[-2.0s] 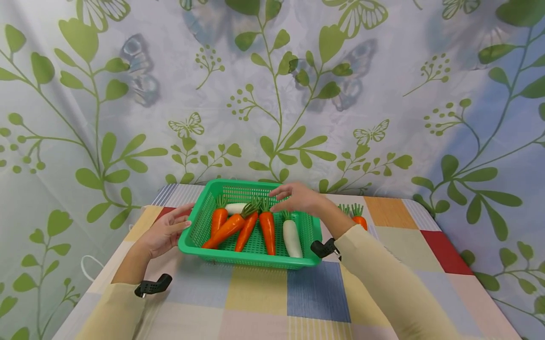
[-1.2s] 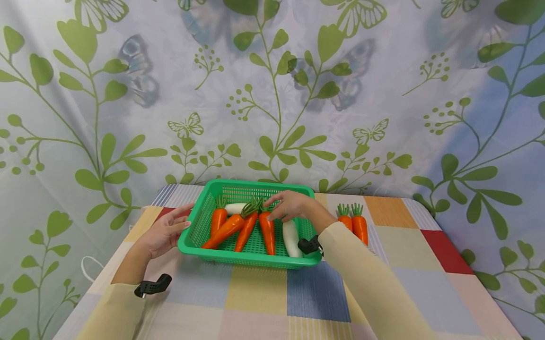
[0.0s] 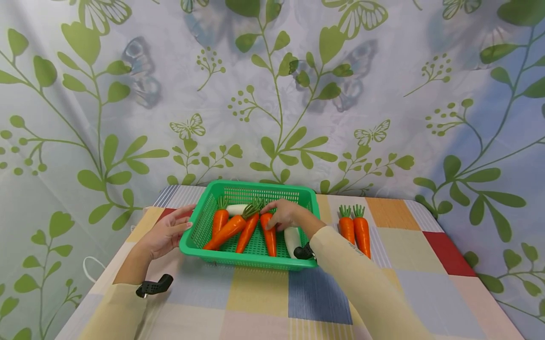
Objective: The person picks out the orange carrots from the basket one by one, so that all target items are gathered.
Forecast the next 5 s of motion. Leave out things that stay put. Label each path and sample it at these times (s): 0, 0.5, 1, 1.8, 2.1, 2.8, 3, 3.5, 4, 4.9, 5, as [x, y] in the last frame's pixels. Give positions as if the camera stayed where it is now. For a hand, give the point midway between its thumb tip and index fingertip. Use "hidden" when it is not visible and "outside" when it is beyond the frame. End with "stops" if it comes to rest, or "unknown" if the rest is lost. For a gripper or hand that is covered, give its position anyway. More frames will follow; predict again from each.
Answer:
orange carrot: [269, 233] [270, 233] [273, 231] [276, 226] [278, 222] [295, 211] [302, 209] [326, 211] [354, 218] [378, 233] [378, 235]
right hand: [266, 223] [267, 223] [270, 220] [275, 212] [277, 207] [298, 194] [307, 190] [333, 192] [363, 198] [387, 215] [388, 217]

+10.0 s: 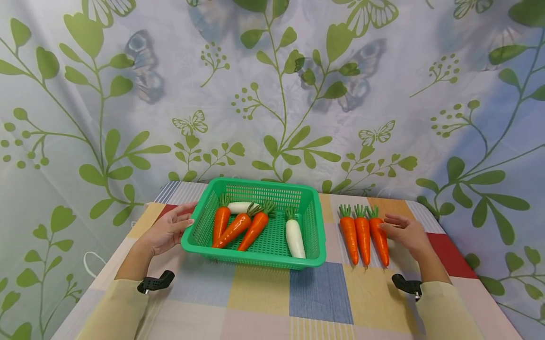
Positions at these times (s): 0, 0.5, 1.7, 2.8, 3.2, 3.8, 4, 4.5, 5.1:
right hand: [387, 220] [376, 212] [316, 204] [276, 197] [270, 201] [268, 213] [267, 214] [265, 214] [263, 217]

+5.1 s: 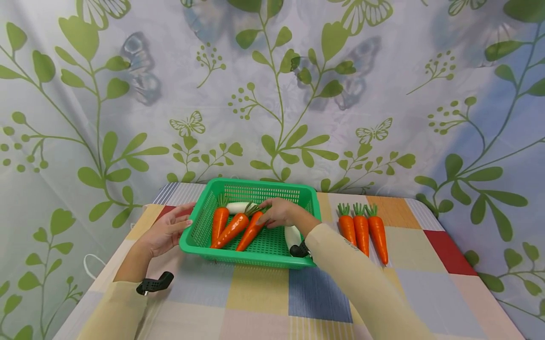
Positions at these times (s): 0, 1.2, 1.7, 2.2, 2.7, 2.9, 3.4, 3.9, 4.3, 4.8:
orange carrot: [252, 230] [265, 226] [267, 224] [272, 220] [283, 212] [289, 210] [307, 209] [328, 209] [345, 214] [363, 226]
right hand: [261, 216] [263, 211] [267, 207] [272, 201] [286, 191] [292, 190] [313, 188] [335, 188] [354, 195] [372, 205]

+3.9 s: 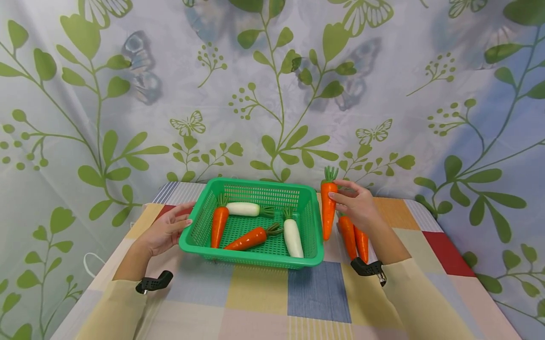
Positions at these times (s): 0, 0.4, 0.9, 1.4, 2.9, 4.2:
orange carrot: [328, 209] [344, 214] [362, 226] [377, 231] [393, 239] [392, 239]
right hand: [335, 189] [353, 195] [372, 206] [387, 211] [397, 221] [395, 220]

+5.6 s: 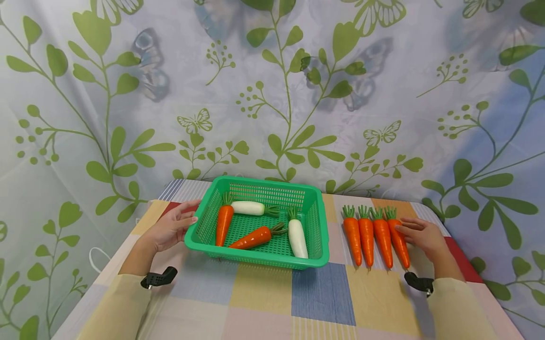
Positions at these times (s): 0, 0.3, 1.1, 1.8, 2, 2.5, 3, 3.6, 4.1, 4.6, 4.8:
right hand: [404, 222] [406, 215] [381, 211] [341, 217] [329, 220] [305, 224] [293, 222] [280, 220] [270, 227] [266, 229] [266, 230]

